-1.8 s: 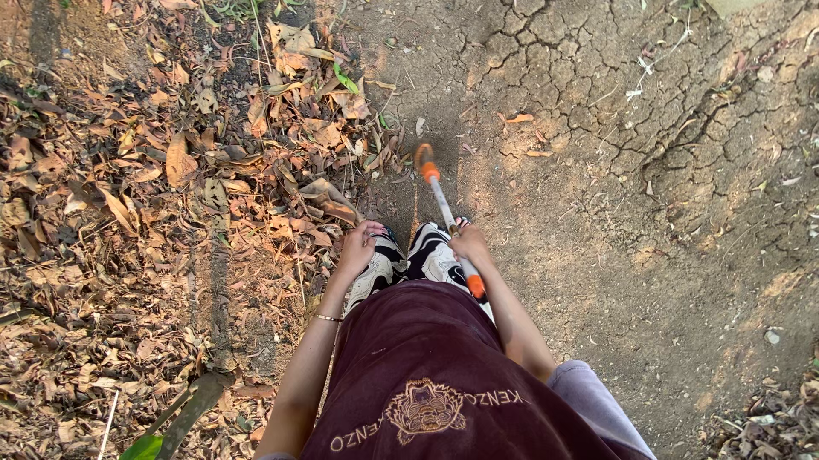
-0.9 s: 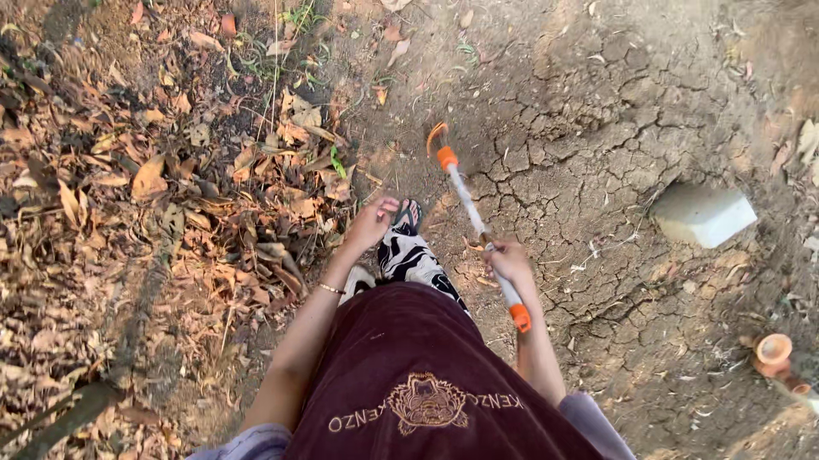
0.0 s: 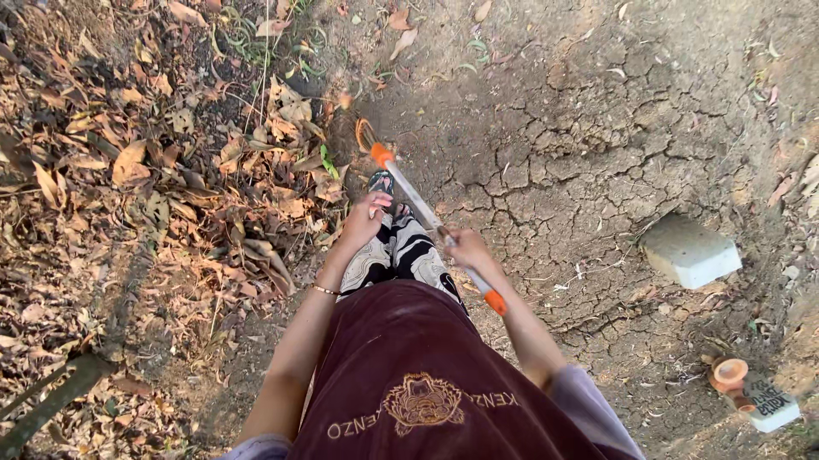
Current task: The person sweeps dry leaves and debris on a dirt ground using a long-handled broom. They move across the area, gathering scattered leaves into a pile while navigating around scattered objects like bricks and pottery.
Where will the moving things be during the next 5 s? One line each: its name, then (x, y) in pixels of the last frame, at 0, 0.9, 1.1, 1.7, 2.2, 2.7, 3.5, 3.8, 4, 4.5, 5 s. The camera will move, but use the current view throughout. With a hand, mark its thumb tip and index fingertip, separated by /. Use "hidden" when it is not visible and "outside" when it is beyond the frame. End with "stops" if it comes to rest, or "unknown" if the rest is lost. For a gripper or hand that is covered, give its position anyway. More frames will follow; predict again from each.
white broom with orange ends: (424, 210) (606, 73) (648, 36) outside outside outside outside outside outside outside outside
left hand: (378, 210)/(389, 198) outside outside outside outside outside outside outside outside outside outside
right hand: (448, 250)/(445, 243) (593, 111)/(591, 114) (634, 71)/(627, 72) outside outside outside outside outside outside outside outside

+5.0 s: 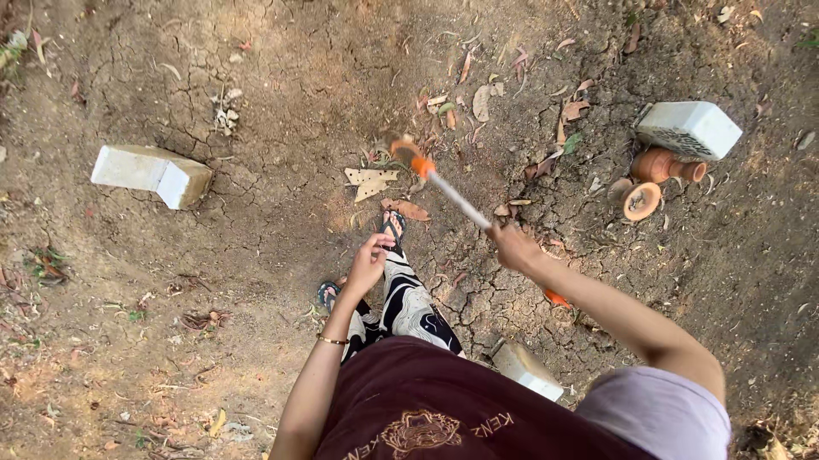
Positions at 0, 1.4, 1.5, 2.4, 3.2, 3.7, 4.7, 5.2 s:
white broom with orange ends: (468, 210) outside outside outside outside outside outside outside
left hand: (383, 253)/(389, 239) outside outside outside outside outside outside outside
right hand: (503, 242)/(495, 227) outside outside outside outside outside outside outside

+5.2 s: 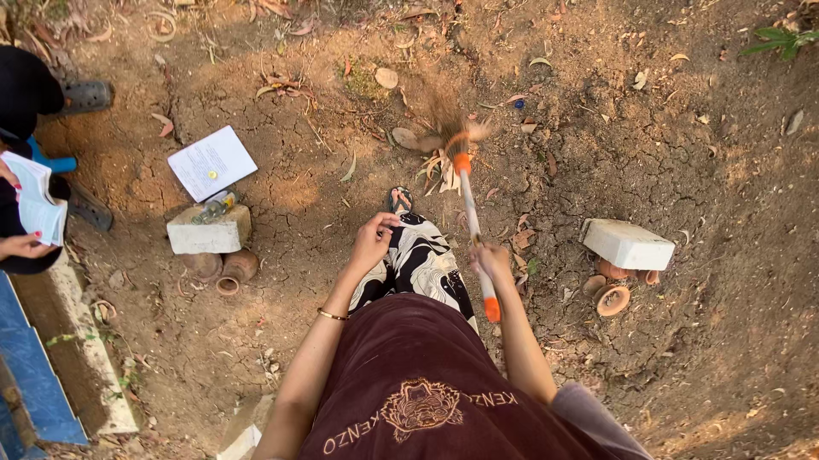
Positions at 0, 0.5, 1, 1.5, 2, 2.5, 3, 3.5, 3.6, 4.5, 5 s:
white broom with orange ends: (472, 217) (489, 194) (543, 125) (477, 126) (501, 94) (425, 171) (435, 147) (402, 213) (424, 173) (575, 205) (630, 217)
left hand: (388, 232)/(396, 219) (436, 187)/(448, 180) (475, 74)/(493, 81) (511, 23)/(526, 36) outside/(523, 13) (509, 36)/(522, 53) (515, 43)/(526, 61) (506, 86)/(513, 101) (508, 87)/(517, 103) (479, 131)/(483, 137) (513, 97)/(518, 104)
right hand: (474, 247)/(471, 248) (479, 226)/(476, 223) (523, 139)/(519, 137) (444, 141)/(440, 139) (482, 98)/(475, 96) (391, 172)/(385, 174) (408, 152)/(408, 151) (366, 210)/(365, 213) (382, 183)/(380, 181) (541, 227)/(548, 223) (598, 236)/(606, 231)

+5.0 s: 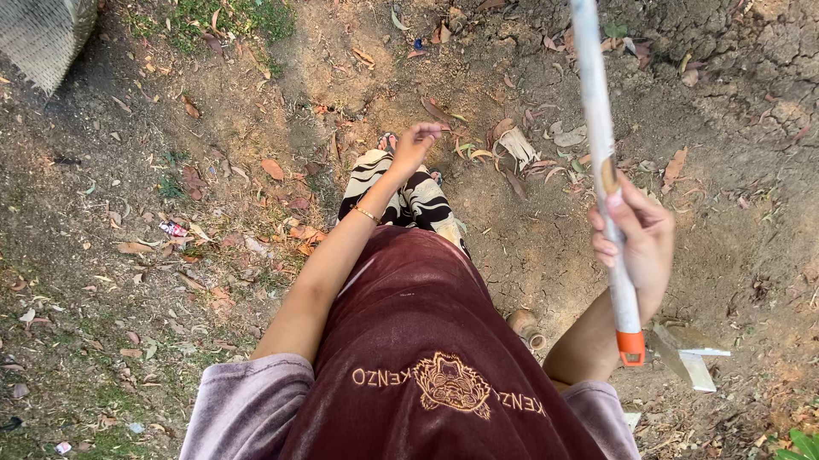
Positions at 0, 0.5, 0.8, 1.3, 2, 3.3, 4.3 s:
white broom with orange ends: (601, 141) (442, 151) (463, 147) (453, 163) (503, 243) (604, 165) (706, 233)
left hand: (434, 135)/(440, 128) (435, 179)/(442, 173) (418, 175)/(426, 169) (426, 176)/(434, 170) (437, 181)/(446, 177) (464, 162)/(476, 159) outside
right hand: (611, 197)/(609, 166) (450, 196)/(449, 187) (454, 183)/(454, 183) (451, 206)/(450, 203) (489, 287)/(493, 282) (585, 203)/(587, 195) (681, 261)/(681, 253)

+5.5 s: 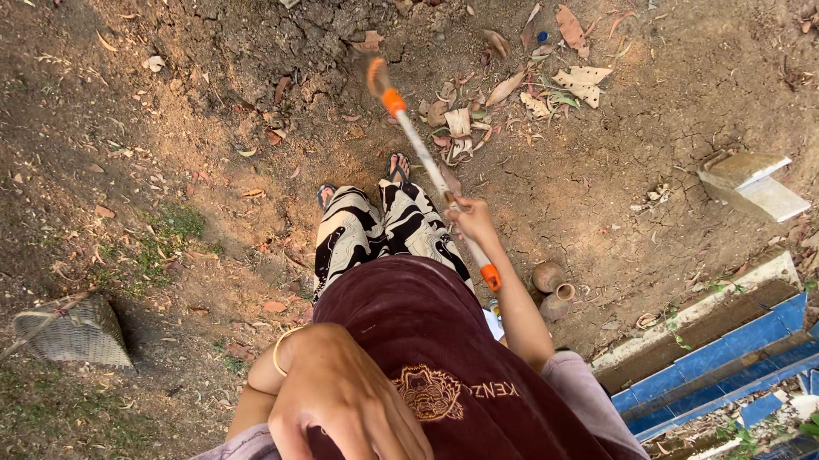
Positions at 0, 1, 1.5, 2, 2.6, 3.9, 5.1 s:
white broom with orange ends: (433, 170) (442, 225) (449, 218) (433, 237) (532, 199) (436, 229) (315, 322)
left hand: outside (311, 328)/(348, 319) (333, 306)/(367, 295) (358, 291)/(399, 287) (387, 266)/(426, 262) (356, 185)/(384, 201) (366, 242)/(374, 263)
right hand: (448, 214)/(452, 199) (436, 272)/(436, 272) (453, 256)/(455, 245) (443, 287)/(448, 267) (520, 238)/(524, 224) (416, 246)/(412, 248) (303, 320)/(285, 319)

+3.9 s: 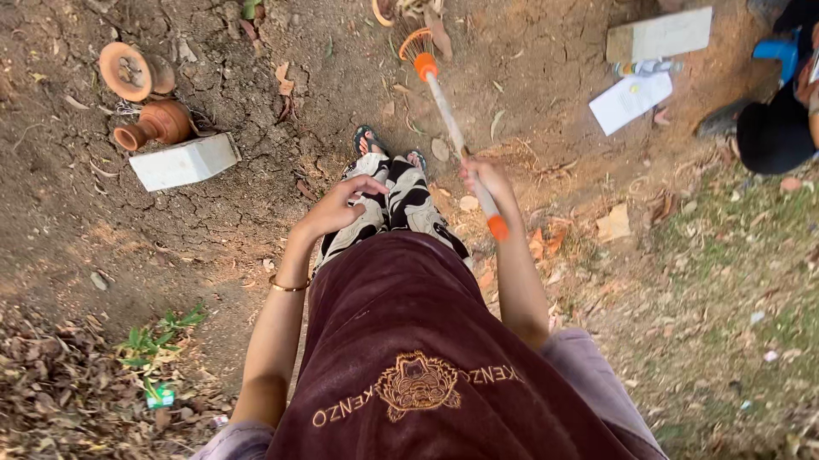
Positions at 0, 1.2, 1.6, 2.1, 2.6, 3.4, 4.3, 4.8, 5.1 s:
white broom with orange ends: (454, 132) (489, 280) (465, 233) (477, 255) (441, 168) (479, 157) outside (482, 91) outside
left hand: (357, 210)/(383, 190) (421, 218)/(446, 218) (430, 215)/(453, 215) (414, 206)/(438, 204) (385, 195)/(412, 185) (383, 187)/(405, 170) (411, 149)/(405, 113) (413, 154)/(408, 120) (424, 157)/(420, 123)
right hand: (461, 161)/(461, 166) (480, 289)/(471, 301) (461, 263)/(459, 263) (466, 272)/(464, 279) (438, 184)/(437, 189) (510, 188)/(502, 172) (598, 20)/(577, 10) (517, 94)/(506, 92) (560, 21)/(550, 15)

